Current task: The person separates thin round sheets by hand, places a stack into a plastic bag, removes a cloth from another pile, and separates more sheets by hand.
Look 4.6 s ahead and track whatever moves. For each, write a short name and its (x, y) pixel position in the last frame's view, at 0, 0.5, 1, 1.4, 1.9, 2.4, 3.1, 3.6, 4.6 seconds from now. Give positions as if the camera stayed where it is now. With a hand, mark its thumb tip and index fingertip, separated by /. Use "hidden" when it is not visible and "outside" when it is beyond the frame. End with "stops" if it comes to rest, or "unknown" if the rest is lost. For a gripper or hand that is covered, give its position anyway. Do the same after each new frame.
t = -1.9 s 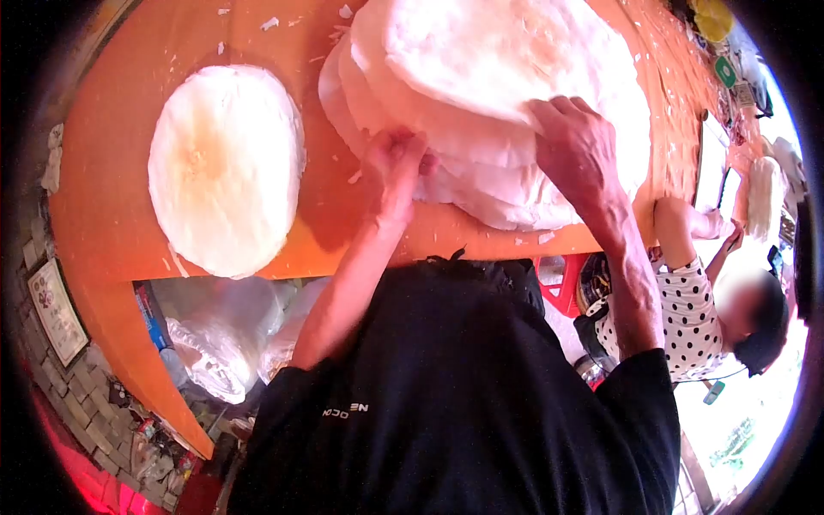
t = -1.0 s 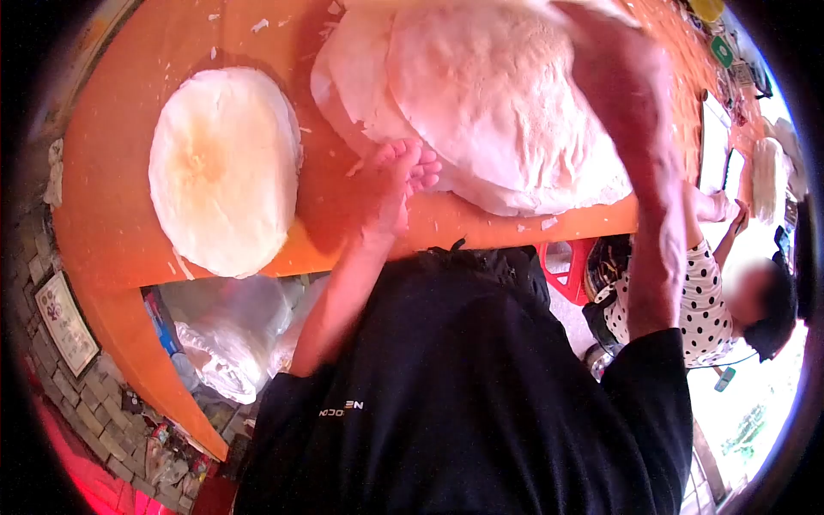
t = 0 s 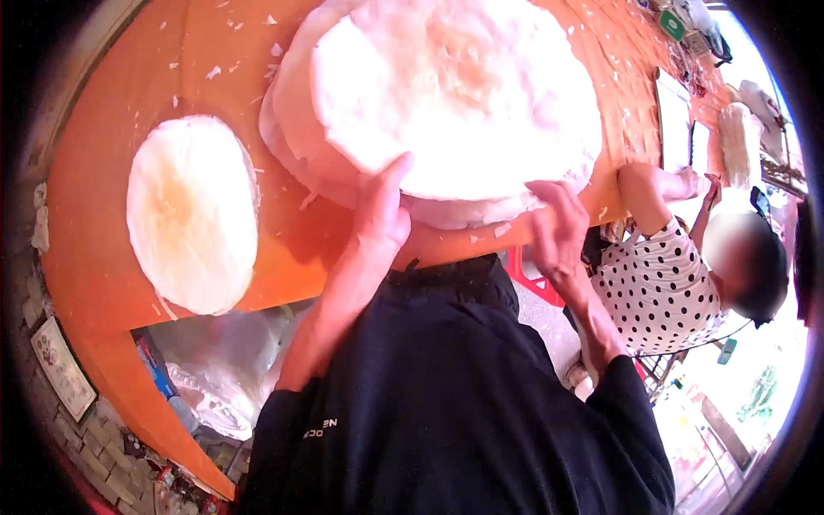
thin round white sheets: (444, 93) (442, 123) (444, 135) (218, 184) (181, 234) (192, 217) stops
thin round white sheet: hidden hidden hidden hidden (383, 102) (383, 102) (415, 97) (421, 98) (454, 80)
left hand: (408, 155)/(395, 138) (382, 206)/(367, 181) (339, 174)/(347, 158) (162, 257)/(164, 237) (166, 305)/(166, 295) (167, 287)/(169, 282) (302, 229)/(304, 215) (338, 177)/(363, 166) (405, 157)/(417, 151)
right hand: (528, 207)/(530, 183) (537, 156)/(537, 149) (573, 137)/(580, 112) (280, 41)/(302, 9) (206, 193)/(219, 166) (217, 163)/(227, 133) (507, 97)/(511, 113) (550, 110)/(543, 115) (544, 141)/(528, 117)

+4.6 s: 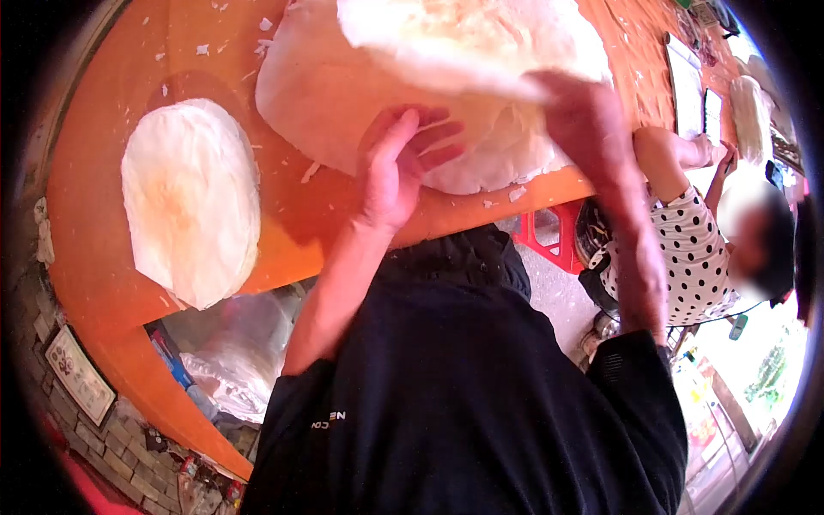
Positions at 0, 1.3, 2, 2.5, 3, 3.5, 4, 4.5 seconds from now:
thin round white sheet: (457, 39) (364, 76) (385, 92) (384, 97) (385, 99) (387, 100) (415, 121) (406, 156)
thin round white sheet: hidden hidden outside outside (371, 81) hidden hidden hidden
thin round white sheet: hidden hidden hidden hidden hidden (536, 18) (561, 5) (461, 88)
left hand: (410, 117)/(422, 111) (258, 143)/(278, 123) (305, 156)/(299, 135) (310, 176)/(305, 154) (289, 181)/(302, 154) (295, 175)/(305, 150) (320, 198)/(308, 171) (305, 194)/(307, 169)
right hand: (559, 97)/(541, 72) (385, 167)/(382, 143) (560, 28)/(564, 42) unknown

